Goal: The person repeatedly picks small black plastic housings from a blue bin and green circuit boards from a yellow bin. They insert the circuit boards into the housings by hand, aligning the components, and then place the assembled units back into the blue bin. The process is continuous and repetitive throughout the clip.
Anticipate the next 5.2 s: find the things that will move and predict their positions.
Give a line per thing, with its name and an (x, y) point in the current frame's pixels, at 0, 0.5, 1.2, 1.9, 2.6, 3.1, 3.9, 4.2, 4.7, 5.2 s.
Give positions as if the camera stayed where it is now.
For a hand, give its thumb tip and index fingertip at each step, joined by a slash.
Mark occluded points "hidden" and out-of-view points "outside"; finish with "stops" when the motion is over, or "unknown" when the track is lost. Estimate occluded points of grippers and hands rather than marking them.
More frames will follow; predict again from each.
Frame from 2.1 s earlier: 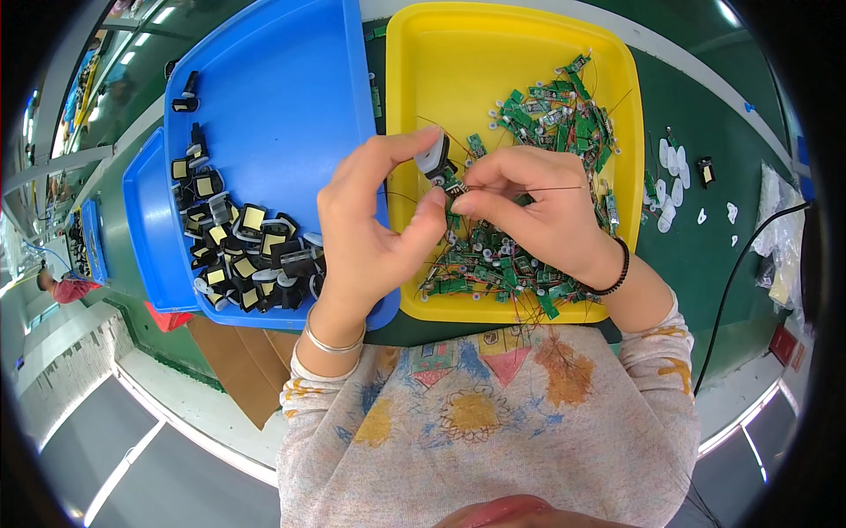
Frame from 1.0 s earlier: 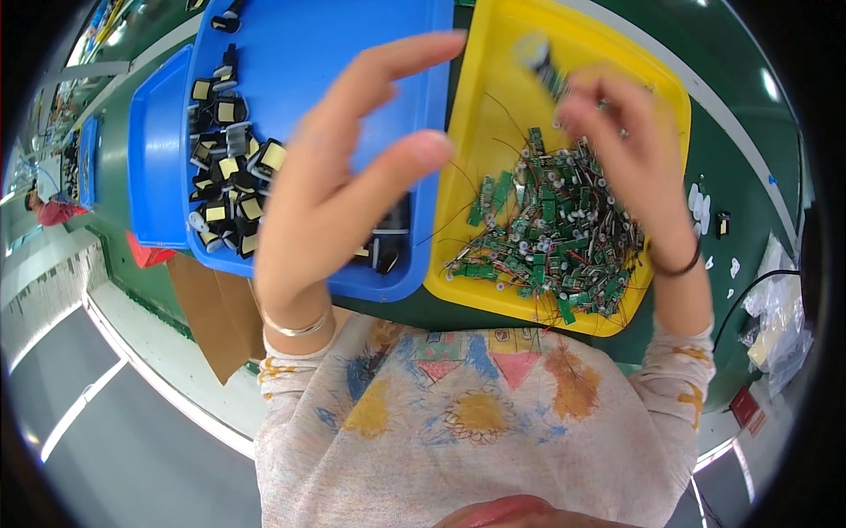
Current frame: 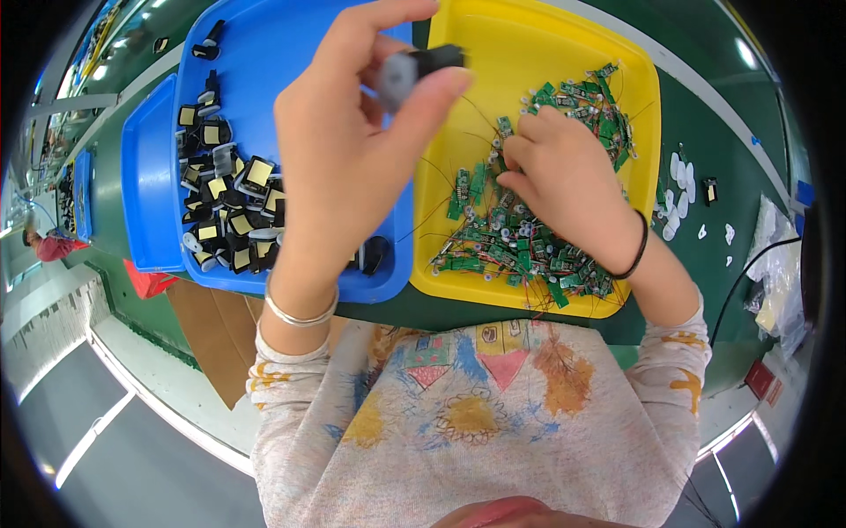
black plastic housing with grey cap: (418, 71) (454, 101) (510, 95) (521, 89) (531, 92) (514, 94) (507, 88) (506, 92) (504, 113) (503, 110)
green circuit board with wires: hidden hidden (550, 129) (549, 155) (549, 177) (520, 160) (498, 158) (508, 148) (530, 137) (518, 140)
left hand: (437, 82)/(419, 30) (443, 83)/(454, 89) (500, 144)/(489, 94) (513, 161)/(499, 115) (506, 146)/(500, 118) (479, 141)/(487, 121) (478, 136)/(479, 112) (496, 149)/(480, 107) (504, 143)/(475, 88) (503, 152)/(481, 92)
right hand: (512, 181)/(518, 164) (523, 160)/(524, 138) (555, 124)/(543, 113) (531, 147)/(554, 148) (524, 158)/(545, 160) (509, 171)/(523, 151) (507, 166)/(508, 146) (511, 153)/(513, 136) (534, 145)/(537, 130) (522, 151)/(523, 144)

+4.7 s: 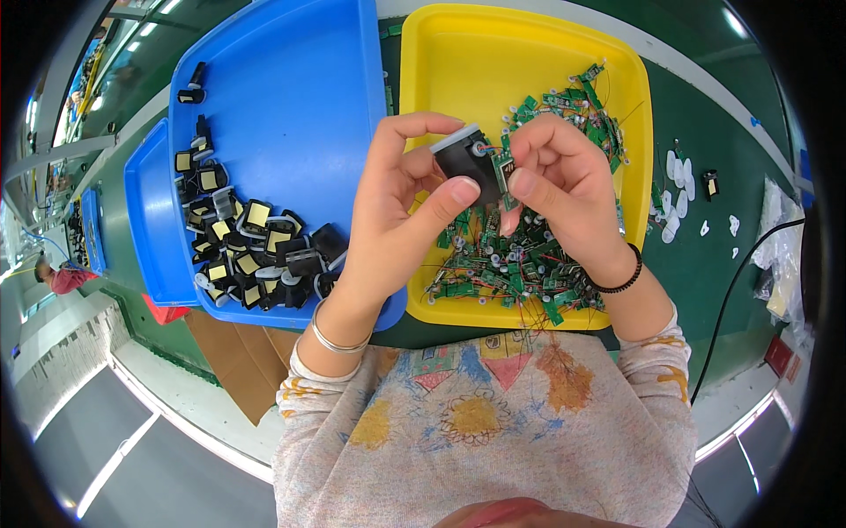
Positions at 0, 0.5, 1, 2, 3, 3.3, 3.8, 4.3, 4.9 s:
black plastic housing with grey cap: (467, 165) (467, 158) (473, 150) (470, 165) outside outside hidden hidden hidden
green circuit board with wires: (504, 173) (493, 176) (484, 175) (488, 181) outside hidden hidden hidden hidden
black plastic housing with grey cap: hidden hidden hidden hidden (227, 166) (280, 162) (387, 105) (411, 118) (470, 148)
green circuit board with wires: hidden hidden hidden hidden hidden hidden hidden (486, 160) (498, 195)
black plastic housing with grey cap: hidden hidden hidden hidden hidden (256, 126) (289, 100) stops
left hand: (477, 183)/(446, 125) (480, 189)/(452, 128) (478, 194)/(468, 126) (458, 194)/(462, 130) (238, 166)/(220, 148) (277, 156)/(274, 146) (380, 107)/(365, 92) (395, 129)/(409, 110) (456, 164)/(449, 138)
right hand: (508, 181)/(511, 164) (497, 188)/(499, 178) (489, 192)/(505, 185) (488, 202)/(506, 190) outside (514, 54)/(510, 29) (477, 224)/(486, 208) (493, 165)/(493, 137) (510, 189)/(492, 156)

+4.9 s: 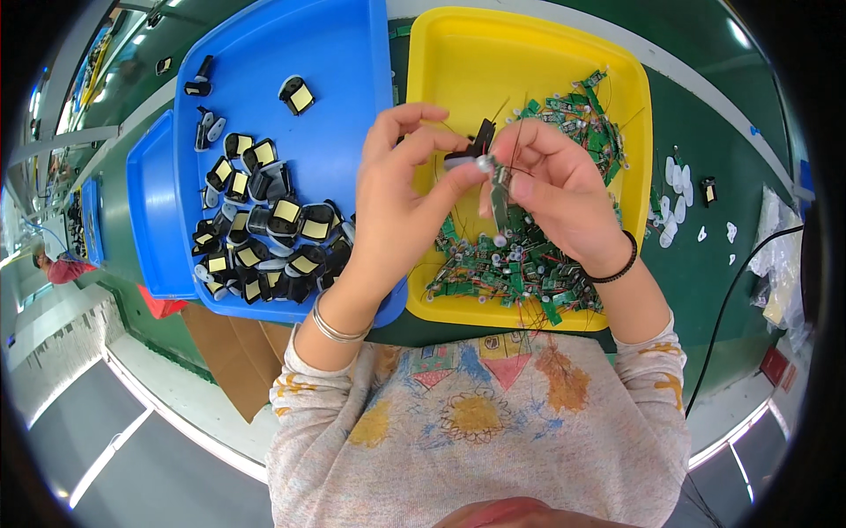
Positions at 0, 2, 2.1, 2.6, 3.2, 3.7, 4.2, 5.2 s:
black plastic housing with grey cap: (475, 148) (470, 155) (456, 146) (463, 163) (466, 162) (469, 157) (467, 158) (468, 147)
green circuit board with wires: (501, 193) (487, 183) (485, 184) (495, 175) (495, 175) (491, 175) (490, 172) (483, 168)
left hand: (460, 163)/(454, 138) (480, 198)/(459, 150) (464, 184)/(435, 134) (470, 170)/(463, 125) (478, 178)/(469, 124) (476, 184)/(468, 118) (478, 187)/(470, 119) (446, 174)/(454, 116)
right hand: (513, 187)/(497, 155) (496, 192)/(498, 175) (495, 192)/(496, 174) (504, 185)/(498, 163) (505, 178)/(501, 165) (497, 187)/(498, 171) (500, 189)/(499, 174) (491, 184)/(497, 171)

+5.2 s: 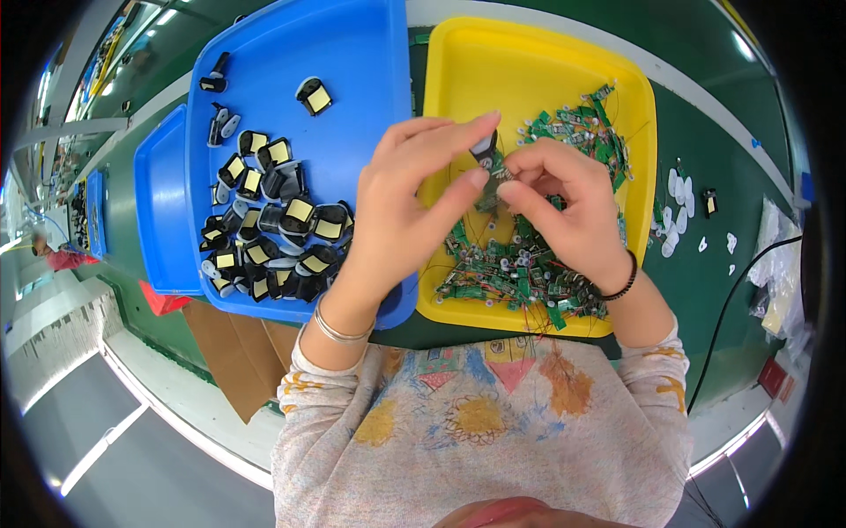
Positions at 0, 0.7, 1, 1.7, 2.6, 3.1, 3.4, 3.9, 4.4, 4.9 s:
black plastic housing with grey cap: (486, 152) outside hidden hidden hidden hidden hidden hidden hidden hidden
black plastic housing with grey cap: (313, 96) (339, 103) (371, 107) (490, 143) (491, 140) (492, 141) (495, 154) (496, 147) (491, 153) (469, 146)
green circuit board with wires: hidden (502, 166) (510, 167) (527, 161) (517, 191) (521, 188) (508, 206) (512, 188) (499, 204) (507, 166)
left hand: (462, 178)/(472, 122) (340, 127)/(329, 114) (386, 117)/(363, 104) (483, 176)/(483, 141) (480, 179)/(478, 146) (484, 183)/(479, 147) (474, 185)/(478, 157) (468, 171)/(481, 148) (469, 173)/(479, 154) (475, 169)/(453, 124)
right hand: (505, 189)/(512, 176) (528, 36)/(520, 23) (516, 169)/(512, 166) (522, 169)/(530, 151) (514, 188)/(526, 179) (518, 187)/(529, 175) (499, 209)/(512, 196) (508, 197)/(520, 174) (492, 216)/(503, 187) (516, 179)/(516, 163)

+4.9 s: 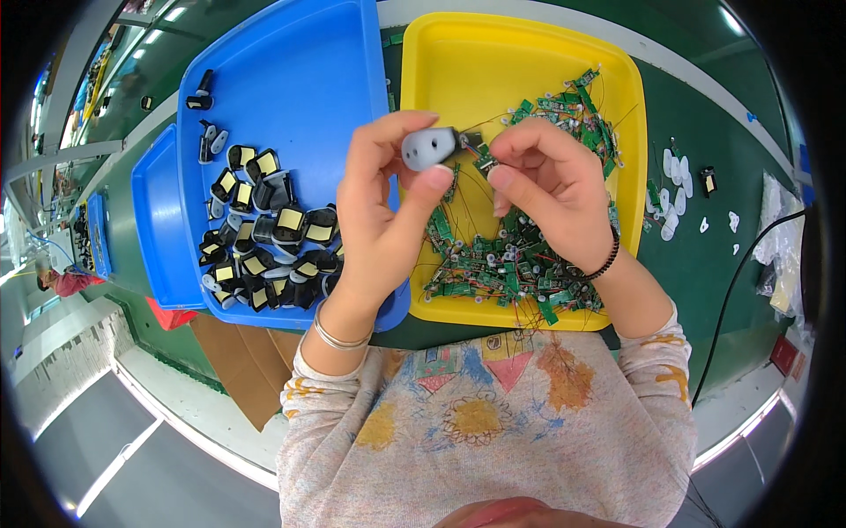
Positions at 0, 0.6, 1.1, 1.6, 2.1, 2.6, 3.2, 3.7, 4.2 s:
black plastic housing with grey cap: (435, 147) (453, 170) (458, 165) (456, 159) (490, 167) (473, 164) (387, 95) outside outside
green circuit board with wires: (485, 161) (490, 169) (487, 169) (481, 163) (479, 167) (466, 175) (469, 93) outside hidden
black plastic housing with grey cap: (263, 164) (263, 164) (263, 164) (263, 164) (263, 164) (263, 164) (263, 164) (255, 150) (361, 104)
left hand: (448, 168)/(422, 125) (457, 169)/(456, 122) (462, 172)/(454, 121) (461, 175)/(446, 122) (461, 175)/(449, 120) (452, 183)/(450, 121) (375, 128)/(360, 100) (270, 164)/(255, 161) (369, 135)/(347, 114)
right hand: (492, 175)/(491, 158) (492, 172)/(492, 160) (494, 171)/(493, 162) (492, 167)/(476, 151) (486, 171)/(477, 172) (478, 191)/(492, 179) (481, 104)/(485, 96) (516, 0)/outside (467, 142)/(472, 121)

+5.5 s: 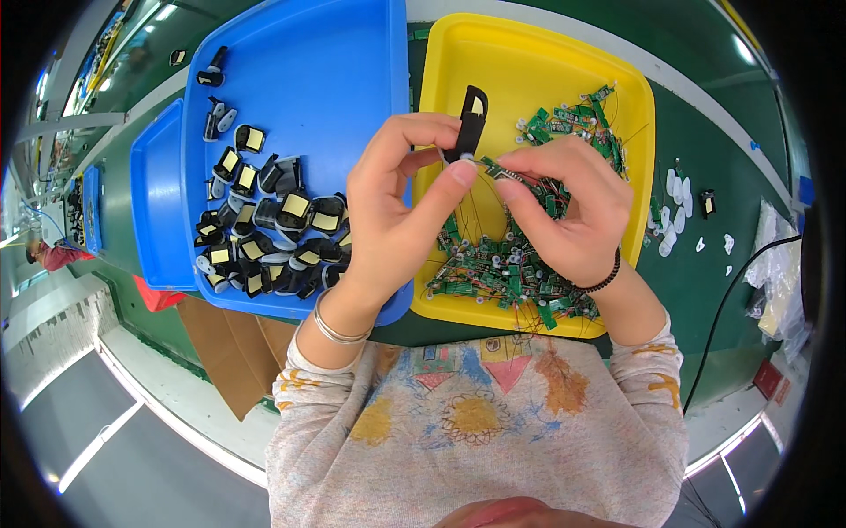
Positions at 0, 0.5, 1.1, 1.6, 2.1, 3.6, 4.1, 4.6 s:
black plastic housing with grey cap: (468, 125) (475, 134) (466, 130) (451, 132) (473, 149) (483, 161) stops
green circuit board with wires: (501, 172) (491, 176) (474, 162) (487, 146) (502, 155) (502, 175) (479, 184) (484, 181)
left hand: (468, 170)/(455, 143) (462, 172)/(459, 141) (459, 152)/(453, 139) (460, 152)/(442, 113) (478, 163)/(467, 117) (483, 185)/(479, 128) (474, 189)/(486, 141) (462, 190)/(480, 141)
right hand: (508, 179)/(514, 162) (493, 185)/(499, 164) (487, 175)/(484, 157) (501, 163)/(496, 146) (514, 161)/(510, 148) (510, 181)/(507, 175) (490, 195)/(505, 187) (489, 197)/(499, 187)

